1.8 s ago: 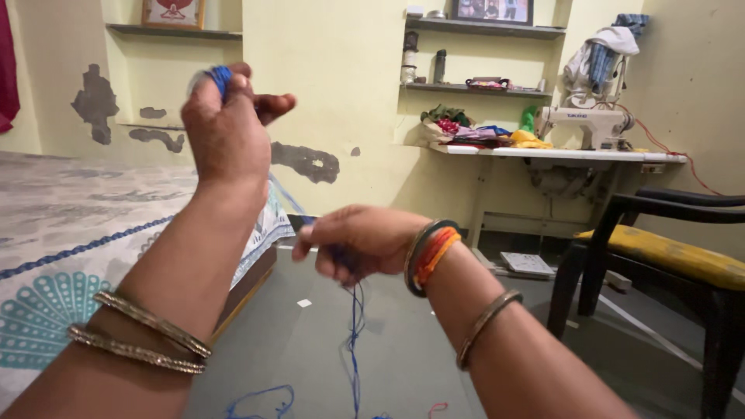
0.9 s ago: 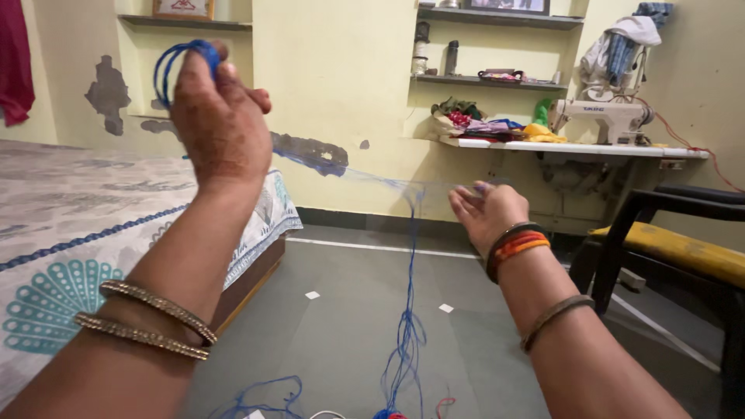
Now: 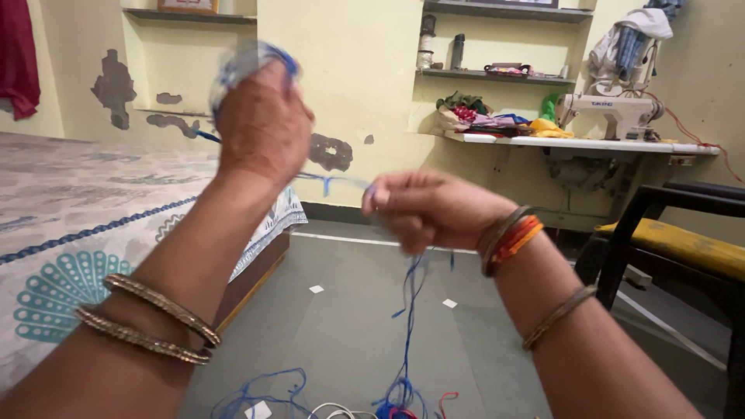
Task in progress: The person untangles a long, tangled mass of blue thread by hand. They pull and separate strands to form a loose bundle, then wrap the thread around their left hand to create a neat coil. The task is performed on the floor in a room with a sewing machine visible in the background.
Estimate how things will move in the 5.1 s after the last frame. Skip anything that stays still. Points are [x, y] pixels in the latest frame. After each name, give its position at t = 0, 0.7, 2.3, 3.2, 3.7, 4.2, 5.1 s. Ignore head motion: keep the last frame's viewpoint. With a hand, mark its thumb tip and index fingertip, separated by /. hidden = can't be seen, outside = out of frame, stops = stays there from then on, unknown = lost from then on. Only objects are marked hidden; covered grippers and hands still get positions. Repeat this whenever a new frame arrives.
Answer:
long tangled blue thread: [270, 56] [318, 135] [246, 70] [360, 142] [294, 97] [365, 218] [287, 67]
left hand: [297, 85]/[300, 98] [338, 143]/[347, 161] [267, 78]/[275, 92] [345, 85]/[394, 159] [320, 98]/[333, 108] [377, 235]/[348, 247] [307, 84]/[300, 111]
right hand: [380, 194]/[369, 210] [428, 199]/[418, 210] [465, 269]/[455, 254] [426, 169]/[420, 179] [347, 255]/[345, 283] [395, 261]/[397, 273] [406, 249]/[413, 262]

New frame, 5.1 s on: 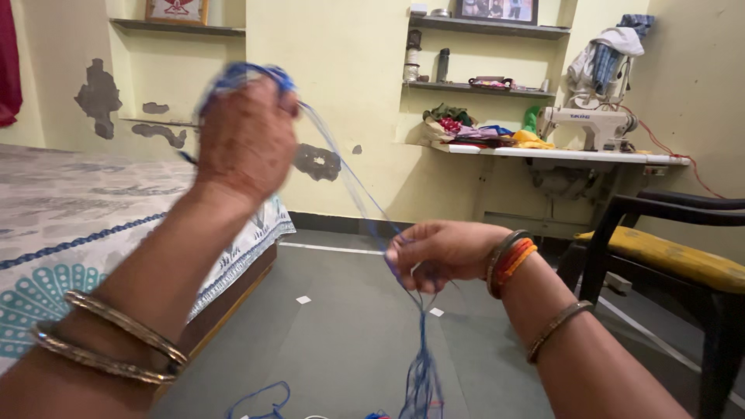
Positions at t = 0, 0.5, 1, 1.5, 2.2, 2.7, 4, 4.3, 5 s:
long tangled blue thread: [271, 77] [199, 63] [328, 128] [350, 208] [262, 53] [370, 154] [356, 123] [282, 120] [328, 164]
left hand: [291, 93]/[285, 120] [215, 66]/[216, 94] [338, 141]/[324, 156] [354, 191]/[355, 233] [304, 91]/[302, 84] [365, 149]/[381, 181] [373, 126]/[388, 149] [282, 26]/[302, 45] [329, 86]/[350, 90]
right hand: [391, 255]/[398, 269] [444, 239]/[442, 254] [378, 249]/[349, 238] [432, 173]/[423, 186] [346, 252]/[347, 282] [405, 196]/[398, 215] [368, 177]/[364, 194] [425, 191]/[417, 199] [369, 214]/[341, 220]

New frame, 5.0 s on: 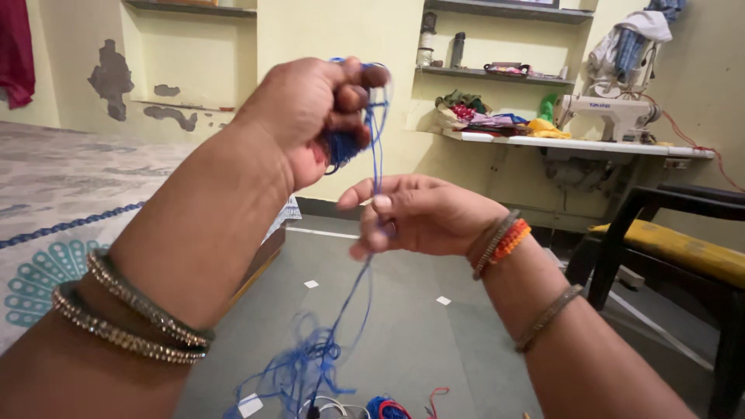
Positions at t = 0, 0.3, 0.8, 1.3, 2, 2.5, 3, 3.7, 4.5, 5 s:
long tangled blue thread: [341, 145] [281, 104] [274, 56] [343, 164] [294, 71] [340, 107] [246, 57] [204, 46] [309, 85] [269, 88]
left hand: [344, 64]/[365, 68] [250, 45]/[253, 40] [305, 91]/[305, 102] [367, 181]/[352, 206] [320, 71]/[313, 97] [357, 114]/[338, 130] [269, 54]/[262, 83] [227, 45]/[209, 71] [331, 99]/[315, 119] [289, 89]/[266, 110]
right hand: [383, 198]/[354, 204] [388, 199]/[386, 222] [351, 184]/[354, 206] [394, 212]/[392, 225] [377, 200]/[364, 202] [437, 100]/[427, 113] [449, 118]/[448, 118] [465, 147]/[468, 137] [385, 198]/[376, 212] [409, 160]/[399, 170]

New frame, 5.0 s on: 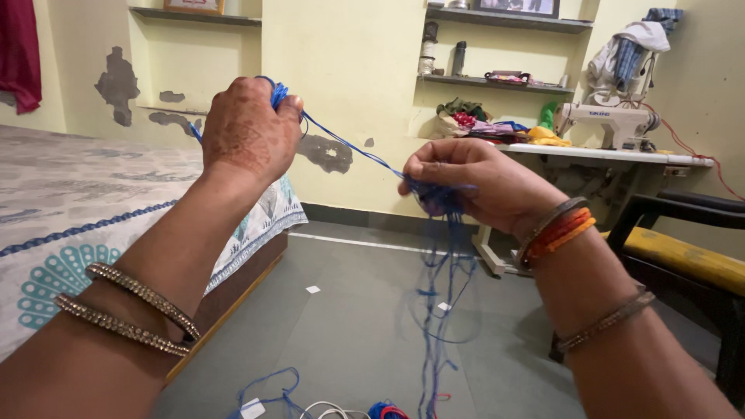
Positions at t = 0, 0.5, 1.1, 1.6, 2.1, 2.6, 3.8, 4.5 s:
long tangled blue thread: [278, 94] [270, 100] [348, 160] [304, 110] [259, 92] [287, 100] [342, 89] [299, 65]
left hand: [297, 96]/[274, 115] [293, 103]/[294, 123] [378, 152]/[371, 178] [337, 109]/[335, 130] [289, 84]/[291, 107] [316, 95]/[319, 115] [369, 93]/[348, 115] [326, 60]/[308, 83]
right hand: [413, 166]/[404, 176] [419, 177]/[412, 182] [401, 158]/[391, 162] [428, 147]/[421, 160] [430, 144]/[432, 156] [399, 199]/[414, 244] [370, 245]/[359, 255] [382, 242]/[369, 237]

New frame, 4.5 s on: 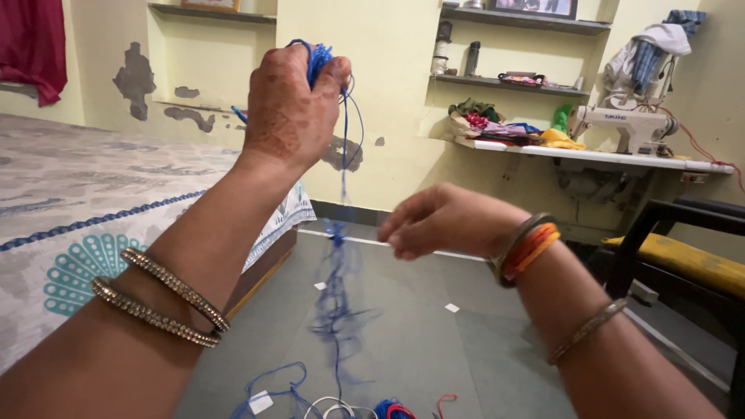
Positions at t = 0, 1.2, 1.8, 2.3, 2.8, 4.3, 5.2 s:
long tangled blue thread: [318, 62] [303, 104] [373, 188] [355, 141] [365, 111] [389, 149] [366, 131]
left hand: [345, 58]/[326, 80] [328, 103]/[306, 118] [391, 168]/[381, 210] [340, 80]/[349, 76] [385, 133]/[378, 141] [403, 162]/[386, 172] [396, 148]/[386, 162]
right hand: [394, 238]/[381, 234] [416, 203]/[408, 210] [477, 152]/[471, 171] [443, 174]/[436, 185] [406, 189]/[399, 198] [424, 206]/[422, 202] [426, 139]/[430, 162]

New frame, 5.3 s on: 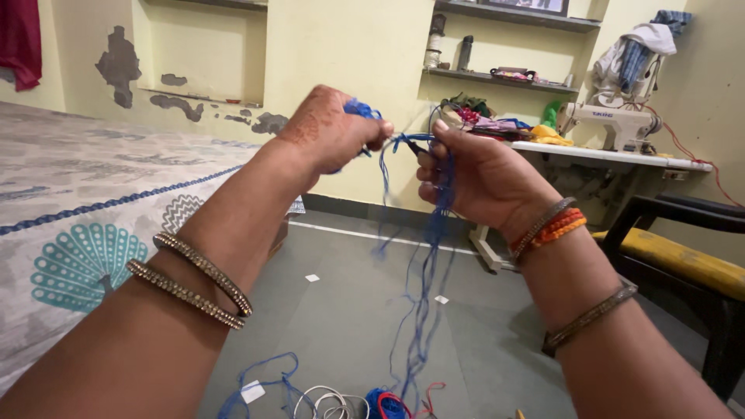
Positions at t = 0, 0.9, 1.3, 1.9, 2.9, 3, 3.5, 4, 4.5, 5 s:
long tangled blue thread: [361, 111] [246, 51] [245, 31] [366, 118] [411, 154] [415, 135] [385, 109] [374, 119] [384, 115] [395, 118]
left hand: [392, 126]/[380, 144] [279, 45]/[269, 72] [277, 29]/[245, 41] [386, 136]/[362, 140] [432, 171]/[409, 170] [434, 154]/[411, 157] [408, 128]/[383, 126] [398, 137]/[373, 136] [405, 134]/[381, 131] [410, 130]/[391, 133]
right hand: [441, 122]/[441, 145] [514, 126]/[517, 145] [530, 133]/[540, 143] [412, 183]/[397, 194] [447, 132]/[439, 147] [464, 138]/[457, 150] [452, 197]/[438, 195] [430, 157]/[416, 161] [426, 147]/[410, 160] [423, 127]/[422, 144]

